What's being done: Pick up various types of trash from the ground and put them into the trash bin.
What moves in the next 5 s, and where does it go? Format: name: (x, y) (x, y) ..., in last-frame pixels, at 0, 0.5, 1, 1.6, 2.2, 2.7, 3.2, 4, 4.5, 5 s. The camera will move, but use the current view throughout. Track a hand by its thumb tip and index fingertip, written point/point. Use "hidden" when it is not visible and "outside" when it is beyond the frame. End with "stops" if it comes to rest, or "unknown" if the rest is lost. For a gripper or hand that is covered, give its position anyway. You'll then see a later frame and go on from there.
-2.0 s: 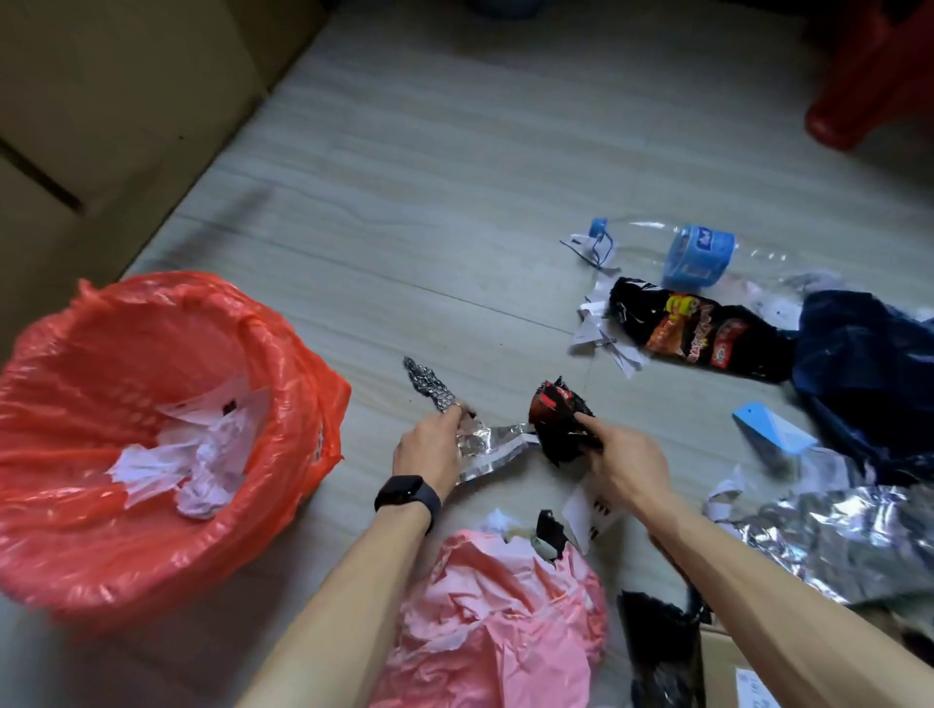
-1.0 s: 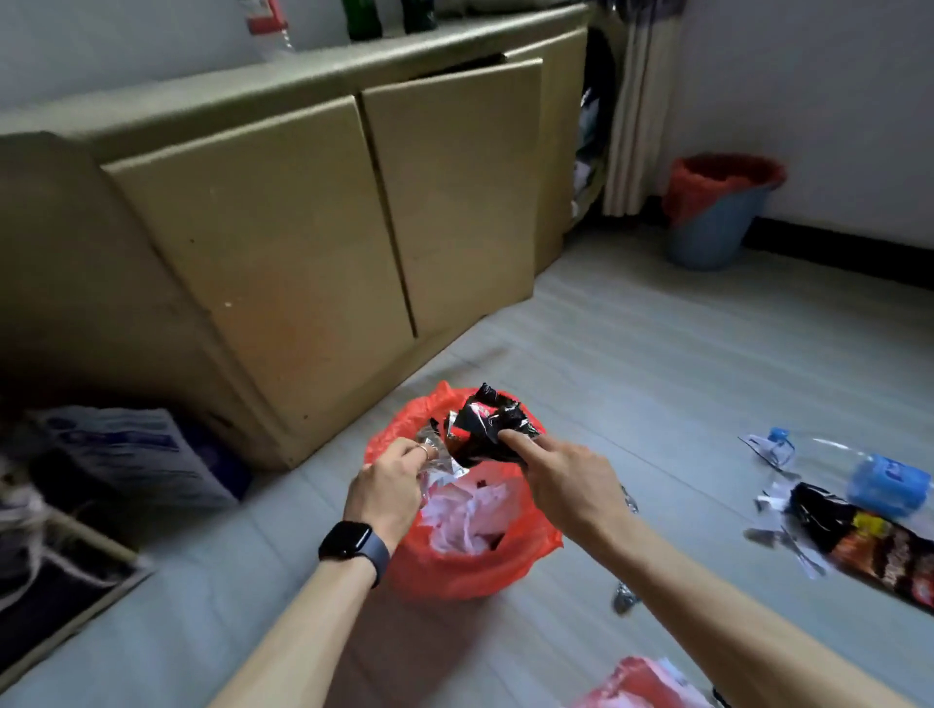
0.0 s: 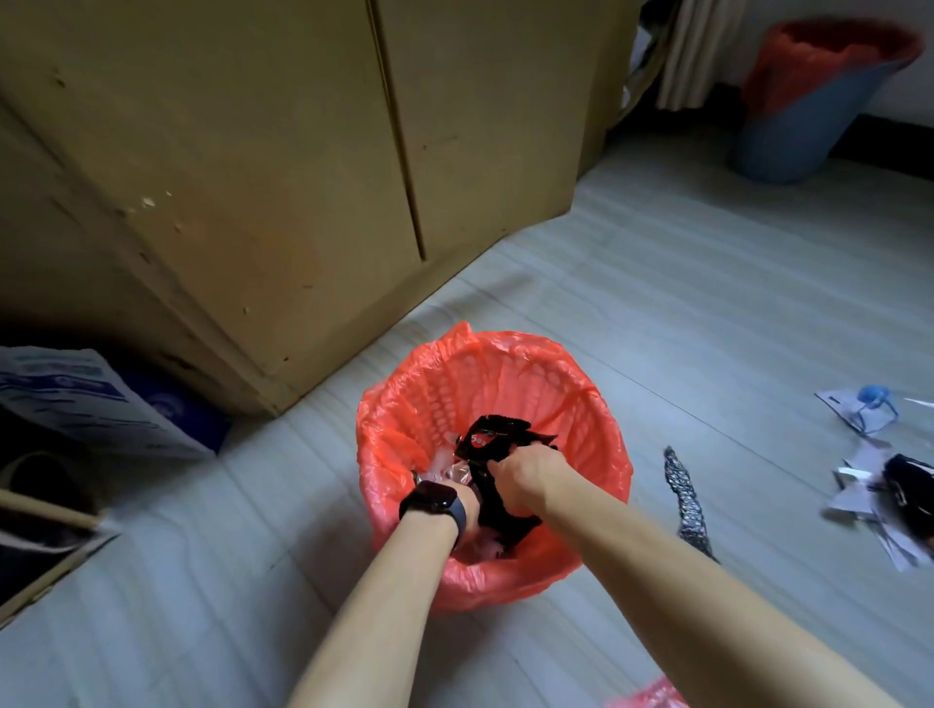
crumpled black and red wrapper: (496, 460) (518, 432) stops
black bubble wrap strip: (687, 504) (687, 504) (687, 504) (649, 538) (815, 588) (822, 583) (673, 422) (553, 437) (488, 445) (488, 445)
white printed tag: outside outside outside (811, 695) outside outside (816, 452) hidden hidden hidden
blue and white card: outside outside outside outside outside outside (773, 443) (535, 480) stops
bunch of white paper labels: (873, 504) (873, 504) (873, 504) (873, 504) (873, 504) (873, 504) (873, 504) (873, 504) (873, 504) (863, 485)
left hand: (463, 520)/(458, 516) (511, 459)/(515, 451) (731, 558)/(745, 532) (683, 570)/(684, 566) (810, 577)/(837, 599) (868, 562)/(864, 565) (691, 405)/(720, 406) (541, 463)/(558, 450) (805, 534)/(810, 516) (698, 560)/(707, 515)
right hand: (510, 491)/(500, 471) (595, 438)/(557, 421) (867, 699)/(857, 652) (848, 706)/(841, 697) outside outside (844, 465)/(850, 482) (676, 499)/(665, 467) (875, 563)/(892, 541) (838, 486)/(876, 492)

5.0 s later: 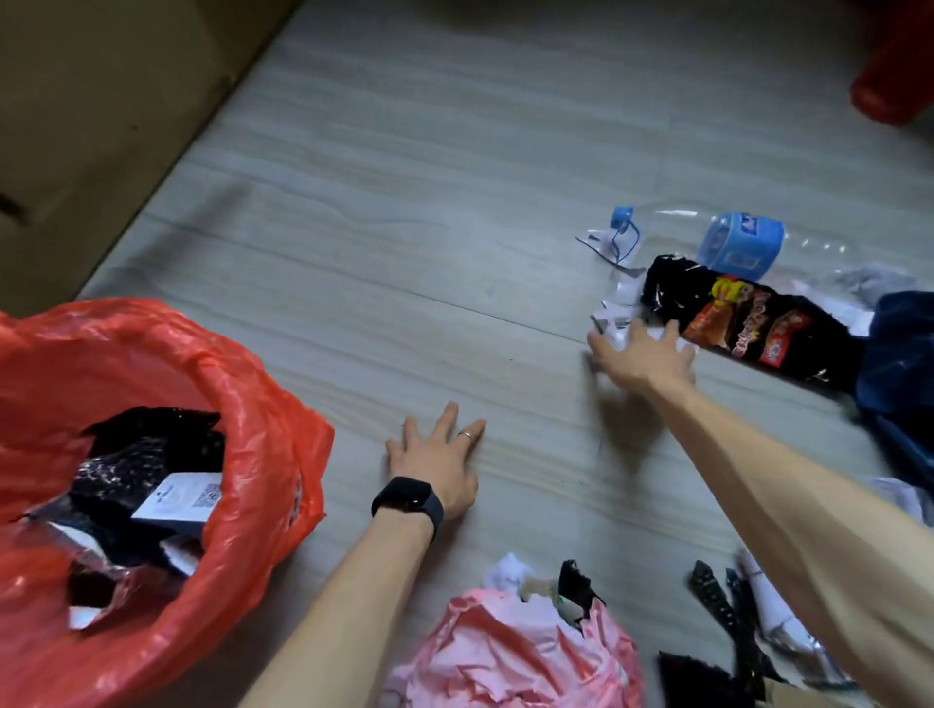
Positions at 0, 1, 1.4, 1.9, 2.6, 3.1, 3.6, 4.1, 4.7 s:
bunch of white paper labels: (620, 324) (522, 462) (518, 474) (618, 503) (611, 505) (581, 468) (60, 456) (93, 547) (93, 547)
bunch of black, green and white scraps: (559, 588) (559, 588) (559, 588) (581, 596) (570, 618) (473, 475) outside (36, 608) (36, 608)
left hand: (470, 472)/(478, 417) (511, 488)/(507, 473) (493, 517)/(486, 508) (583, 608)/(550, 567) (544, 592)/(556, 590) (455, 454)/(437, 433) outside (40, 600)/(18, 516) (228, 605)/(241, 486)
right hand: (594, 337)/(634, 326) (522, 494)/(539, 447) (531, 498)/(545, 496) (616, 529)/(636, 537) (642, 536)/(643, 510) (588, 494)/(600, 496) (96, 456)/(103, 429) (164, 520)/(160, 473) (465, 690)/(519, 544)

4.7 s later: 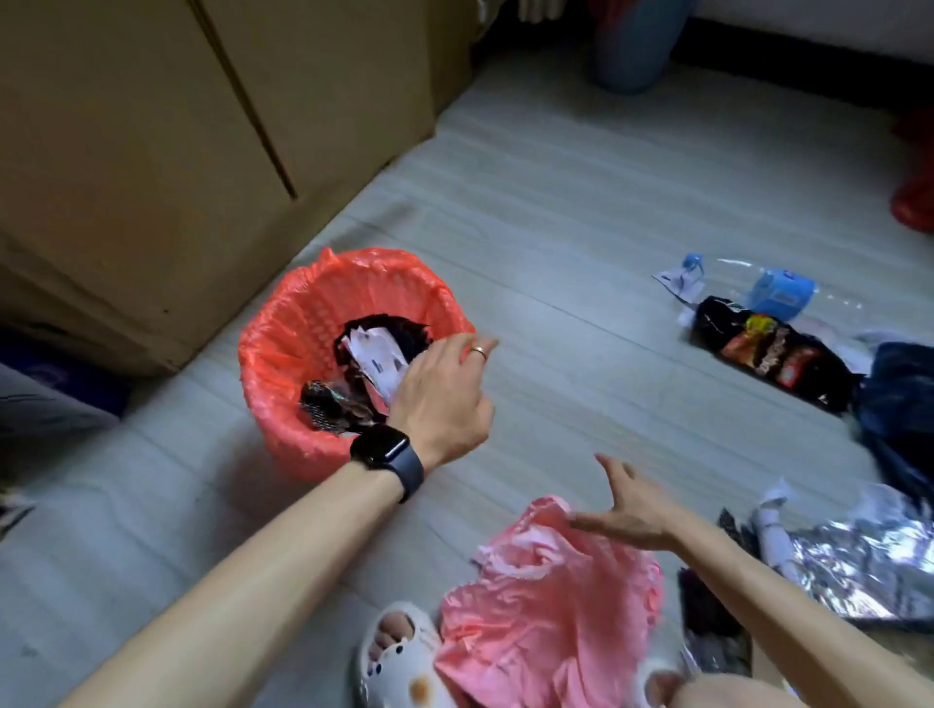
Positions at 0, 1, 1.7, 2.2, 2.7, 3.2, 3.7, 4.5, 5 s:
pink plastic bag: (552, 610) (587, 397) (553, 320) (306, 307) (356, 360) (370, 384) (334, 359) stops
small black plastic scrap: hidden (604, 541) (597, 415) (424, 296) (401, 307) (397, 367) hidden hidden hidden
forked black bubble wrap piece: (711, 591) (711, 591) (711, 591) (711, 591) (711, 591) (711, 591) (711, 591) (724, 595) (683, 497)
left hand: (479, 391)/(490, 339) (553, 385)/(554, 365) (516, 288)/(517, 282) (227, 286)/(236, 278) (315, 364)/(337, 357) (360, 418)/(360, 396) (432, 343)/(422, 341) (709, 612)/(702, 572) (631, 505)/(633, 493)
right hand: (562, 514)/(599, 453) (647, 456)/(652, 451) (590, 414)/(598, 429) (429, 307)/(423, 293) (403, 304)/(409, 301) (414, 352)/(417, 366) (511, 382)/(506, 375) (758, 558)/(782, 544) (722, 519)/(743, 509)

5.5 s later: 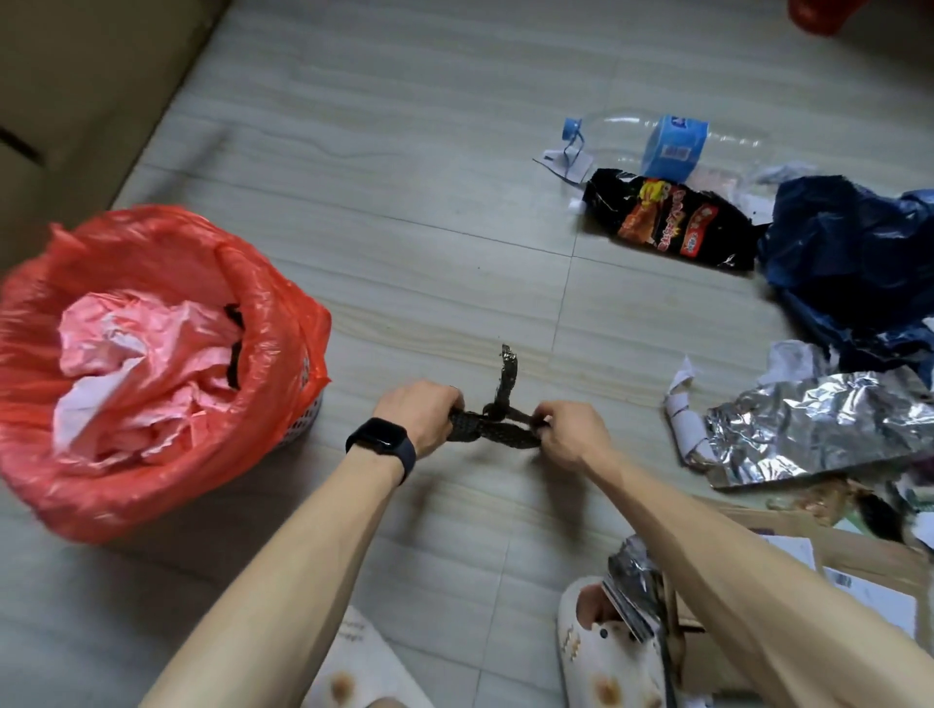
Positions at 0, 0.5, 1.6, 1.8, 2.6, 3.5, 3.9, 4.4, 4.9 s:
forked black bubble wrap piece: (493, 419) (516, 437) (98, 388) (133, 377) (208, 355) stops
dark silvery wrapper: (635, 587) (639, 616) (138, 324) (203, 386) hidden hidden hidden hidden hidden
rolled white paper: (684, 416) (684, 416) (684, 416) (684, 416) (684, 416) (684, 416) (704, 437) (691, 381) (246, 158)
large silver foil bag: (817, 426) (817, 426) (817, 426) (817, 426) (817, 426) (817, 426) (818, 427) (764, 376) (446, 167)
left hand: (447, 415)/(460, 405) (465, 438)/(484, 430) (13, 404)/(48, 384) (78, 415)/(100, 392) (320, 188)/(332, 161) (679, 350)/(683, 332) (693, 448)/(696, 423) (667, 381)/(645, 363) (264, 183)/(212, 200)
right hand: (544, 430)/(534, 425) (590, 626)/(644, 584) (115, 282)/(114, 272) (184, 366)/(124, 330) (390, 278)/(399, 288) (731, 413)/(742, 384) (727, 479)/(747, 431) (761, 373)/(740, 354) (419, 109)/(427, 126)

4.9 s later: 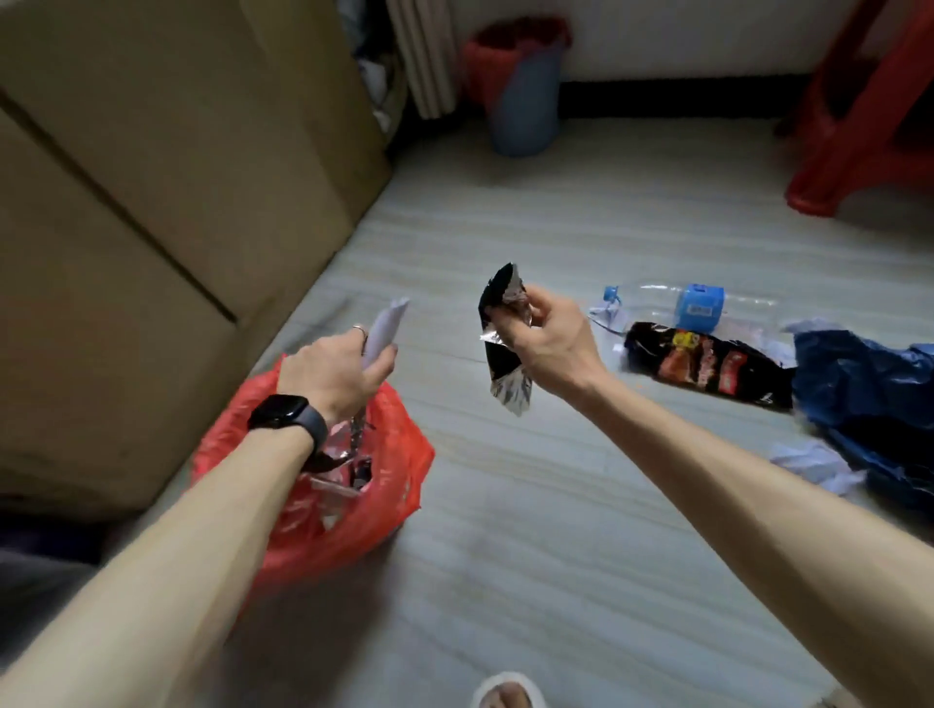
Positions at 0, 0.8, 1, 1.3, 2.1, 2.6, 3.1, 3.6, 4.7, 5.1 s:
rolled white paper: (382, 333) (327, 434) (398, 418) hidden hidden hidden hidden hidden hidden (489, 379)
large silver foil bag: (506, 336) (375, 424) (449, 411) (522, 460) stops
trash basket with red liner: (318, 467) (374, 444) (442, 429) (503, 396) stops
crumpled white tissue: (817, 464) (817, 464) (817, 464) (817, 464) (817, 464) (882, 530) outside outside outside (669, 382)
white and green paper scraps: outside outside outside outside outside outside outside outside outside (678, 315)
clear brown wrapper with black scrap: hidden hidden hidden hidden hidden hidden hidden outside (862, 472) (550, 337)
left hand: (392, 348)/(358, 357) (320, 448)/(317, 439) (397, 429)/(385, 418) (513, 358)/(474, 315) (743, 518)/(773, 474) (736, 494)/(743, 465) (809, 555)/(824, 536) (920, 545)/(925, 520) (855, 429)/(858, 426) (541, 294)/(545, 286)
right hand: (492, 310)/(496, 317) (367, 475)/(383, 454) (436, 459)/(458, 448) (556, 420)/(586, 446) (799, 508)/(811, 479) (916, 550)/(926, 549) outside outside outside (676, 298)/(672, 296)

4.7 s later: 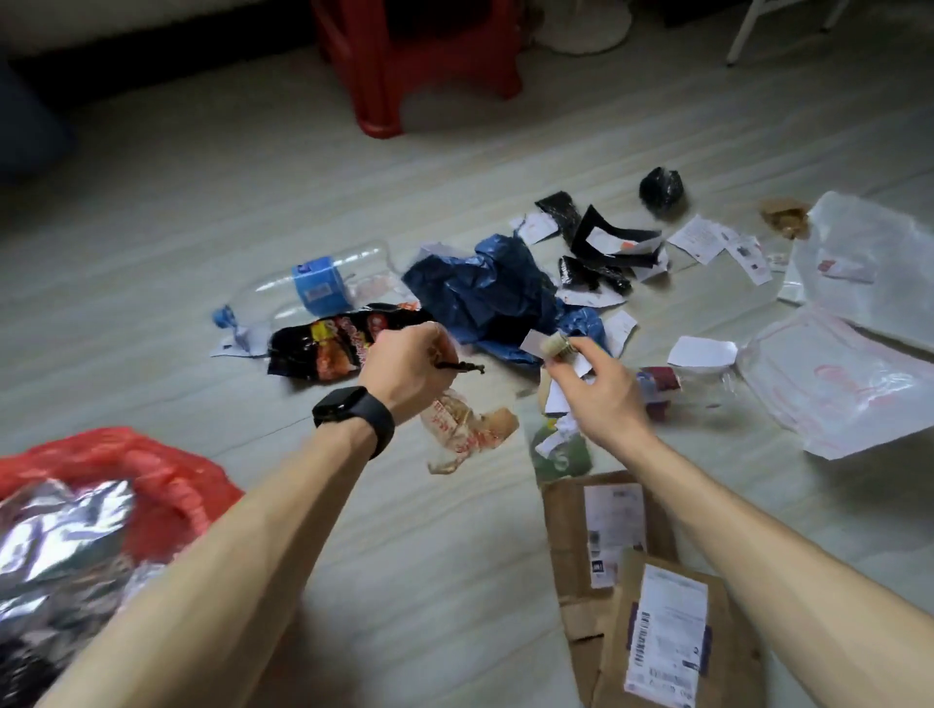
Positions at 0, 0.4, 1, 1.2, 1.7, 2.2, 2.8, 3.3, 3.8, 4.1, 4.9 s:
crumpled white tissue: (556, 436) (178, 495) (154, 543) (148, 556) (133, 586) stops
white and green paper scraps: (558, 365) (53, 432) (49, 540) (48, 570) (46, 635) hidden hidden hidden hidden hidden hidden
clear brown wrapper with black scrap: (464, 413) outside (122, 542) (142, 544) (34, 582) stops
black and orange snack bag: (333, 347) (333, 347) (333, 347) (333, 347) (333, 347) (333, 347) (379, 396) (376, 395) (382, 400) (416, 452) (450, 454)
white paper scrap: (241, 345) (241, 345) (241, 345) (241, 345) (241, 345) (241, 345) (241, 345) (233, 350) (271, 395) (295, 413) hidden
left hand: (450, 366)/(448, 362) outside (158, 643)/(113, 555) (166, 640)/(129, 553) (8, 601)/(34, 570) (219, 373)/(221, 366) (266, 381)/(245, 351) (252, 367)/(256, 355) (277, 412)/(289, 413) (313, 419)/(310, 428) (348, 444)/(339, 446)
right hand: (548, 359)/(552, 352) (72, 391)/(82, 382) (144, 605)/(120, 550) (151, 612)/(136, 549) (8, 592)/(45, 546) (339, 385)/(345, 349) (368, 434)/(375, 389) (369, 430)/(372, 389) (363, 429)/(381, 385) (420, 438)/(396, 410) (464, 458)/(468, 426)

